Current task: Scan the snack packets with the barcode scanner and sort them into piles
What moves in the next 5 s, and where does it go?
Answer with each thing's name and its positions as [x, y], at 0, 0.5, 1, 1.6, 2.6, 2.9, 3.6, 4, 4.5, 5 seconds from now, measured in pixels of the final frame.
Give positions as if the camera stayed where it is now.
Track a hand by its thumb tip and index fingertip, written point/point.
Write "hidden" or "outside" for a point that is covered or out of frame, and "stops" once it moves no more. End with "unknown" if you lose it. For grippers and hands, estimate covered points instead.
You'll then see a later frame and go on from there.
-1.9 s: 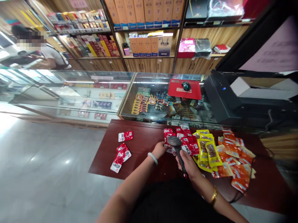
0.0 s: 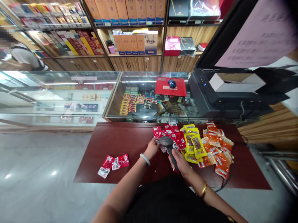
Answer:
black handheld barcode scanner: [168, 146] [143, 158] [148, 152] [159, 148] [154, 154] [170, 155] [185, 170] [186, 170] [193, 171] [193, 173]
red and white snack packet: [120, 162] [121, 162] [132, 151] [149, 146] hidden hidden hidden hidden hidden hidden
red and white snack packet: [106, 167] [106, 167] [106, 167] [106, 167] [115, 164] [125, 164] [152, 166] [170, 166] [169, 164] [173, 166]
left hand: [161, 143]/[160, 140] [123, 163]/[120, 155] [135, 151]/[130, 149] [149, 144]/[148, 142] [120, 161]/[113, 161] unknown
right hand: [172, 149]/[172, 156] [147, 160]/[147, 164] [152, 157]/[152, 160] [163, 153]/[164, 159] [157, 157]/[159, 163] [174, 161]/[175, 169] [195, 179]/[185, 173] [196, 178]/[186, 172] [202, 179]/[192, 175] [203, 182]/[193, 177]

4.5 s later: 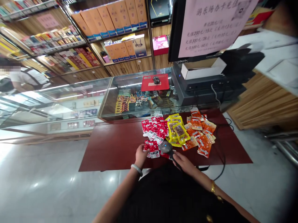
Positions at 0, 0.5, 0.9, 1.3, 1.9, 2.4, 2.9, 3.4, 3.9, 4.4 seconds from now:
black handheld barcode scanner: [168, 150] [168, 152] [175, 150] [177, 151] [177, 151] [134, 151] [120, 150] [128, 143] [151, 144] [143, 143]
red and white snack packet: hidden hidden [170, 157] [172, 157] [164, 152] [123, 141] [114, 144] [111, 138] stops
red and white snack packet: hidden hidden hidden hidden hidden hidden hidden hidden [153, 149] [145, 145]
left hand: [148, 150]/[146, 146] [157, 153]/[148, 147] [157, 153]/[149, 148] [167, 155]/[166, 148] [164, 147]/[162, 146] [123, 143]/[124, 145] [112, 143]/[113, 146] [126, 140]/[126, 139] [149, 153]/[146, 141] [141, 148]/[137, 145]
right hand: [173, 154]/[169, 154] [174, 157]/[170, 156] [181, 156]/[176, 153] [184, 156]/[178, 155] [183, 158]/[179, 158] [138, 155]/[139, 154] [122, 153]/[125, 153] [129, 147]/[132, 149] [153, 147]/[155, 153] [145, 146]/[148, 151]

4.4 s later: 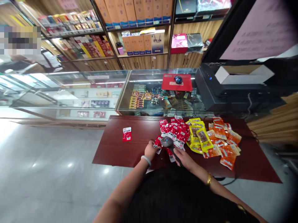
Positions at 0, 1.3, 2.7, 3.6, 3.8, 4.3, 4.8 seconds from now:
black handheld barcode scanner: [169, 144] [176, 148] [148, 141] [184, 145] [178, 144] [148, 141] [160, 139]
red and white snack packet: [158, 145] [129, 140] [129, 140] [129, 140] [129, 140] [129, 140] hidden
red and white snack packet: hidden [170, 150] [131, 135] [134, 132] stops
red and white snack packet: hidden hidden hidden [170, 133] [165, 137] [143, 143] [134, 136]
left hand: [159, 148]/[155, 144] [171, 152]/[167, 146] [132, 140]/[128, 140] [172, 136]/[169, 133] [163, 139]/[161, 137] [142, 146]/[139, 147] [135, 136]/[130, 135]
right hand: [173, 148]/[173, 154] [180, 152]/[178, 155] [152, 144]/[150, 144] [190, 150]/[186, 153] [183, 148]/[180, 153] [151, 143]/[151, 146] [164, 142]/[162, 146]

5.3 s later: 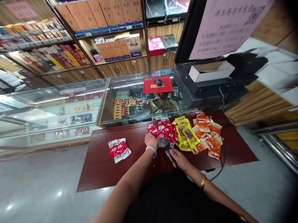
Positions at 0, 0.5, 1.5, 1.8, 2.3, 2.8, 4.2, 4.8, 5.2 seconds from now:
black handheld barcode scanner: [165, 145] [163, 145] [136, 145] [129, 146] [149, 143] [154, 144] [133, 144] [156, 142] [154, 143]
red and white snack packet: [152, 131] [151, 136] [132, 148] [113, 145] [113, 147] [113, 147] hidden hidden hidden
red and white snack packet: hidden hidden [140, 140] [140, 140] [141, 137] [147, 136] [114, 144] stops
left hand: [160, 136]/[151, 134] [153, 143]/[147, 137] [131, 150]/[129, 150] [114, 147]/[110, 147] [145, 142]/[141, 138] [148, 139]/[144, 135] [122, 145]/[115, 142] [151, 134]/[148, 132] [150, 138]/[148, 138]
right hand: [170, 150]/[168, 154] [167, 149]/[166, 153] [139, 148]/[141, 153] [132, 149]/[132, 150] [152, 146]/[154, 152] [158, 148]/[159, 152] [136, 146]/[136, 149] [160, 146]/[161, 151] [158, 148]/[160, 154]

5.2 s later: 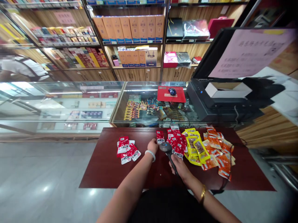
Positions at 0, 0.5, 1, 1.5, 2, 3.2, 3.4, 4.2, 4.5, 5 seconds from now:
black handheld barcode scanner: [167, 149] [167, 152] [169, 150] [146, 151] [144, 155] [184, 153] [173, 153] [136, 163] [140, 162] [176, 156]
red and white snack packet: [160, 137] [160, 138] [158, 142] [140, 155] [125, 157] [129, 157] stops
red and white snack packet: hidden hidden hidden hidden hidden [170, 155] [160, 155] [125, 165] [117, 165] [118, 164]
left hand: [159, 144]/[158, 144] [162, 139]/[154, 137] [156, 147]/[156, 146] [140, 160]/[140, 158] [124, 162]/[117, 162] [166, 154]/[166, 155] [155, 156]/[155, 159] [120, 169]/[121, 172] [114, 169]/[112, 169] [164, 155]/[165, 154]
right hand: [171, 155]/[171, 161] [172, 157]/[172, 163] [174, 155]/[175, 162] [150, 155]/[151, 161] [149, 158]/[148, 161] [189, 159]/[187, 167] [178, 158]/[178, 165] [141, 167]/[141, 169] [146, 167]/[146, 170] [181, 161]/[180, 167]

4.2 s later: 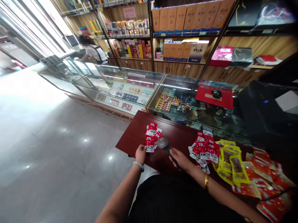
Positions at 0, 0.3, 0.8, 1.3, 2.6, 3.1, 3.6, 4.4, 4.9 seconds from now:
black handheld barcode scanner: [165, 146] [169, 146] [208, 157] [226, 165] [230, 166] [225, 166] [229, 167] [168, 149] [175, 146]
red and white snack packet: [150, 144] [144, 142] stops
red and white snack packet: hidden hidden hidden hidden hidden hidden [207, 141] [157, 146] [156, 142]
left hand: [146, 146]/[146, 148] [141, 144]/[139, 143] [189, 152]/[190, 152] [209, 153]/[207, 151] unknown
right hand: [170, 150]/[168, 152] [175, 152]/[172, 156] [214, 164]/[208, 170] [235, 174]/[226, 180] [238, 177]/[229, 182] [232, 175]/[224, 181] [236, 177]/[228, 183] [174, 155]/[170, 154] [180, 152]/[175, 152]

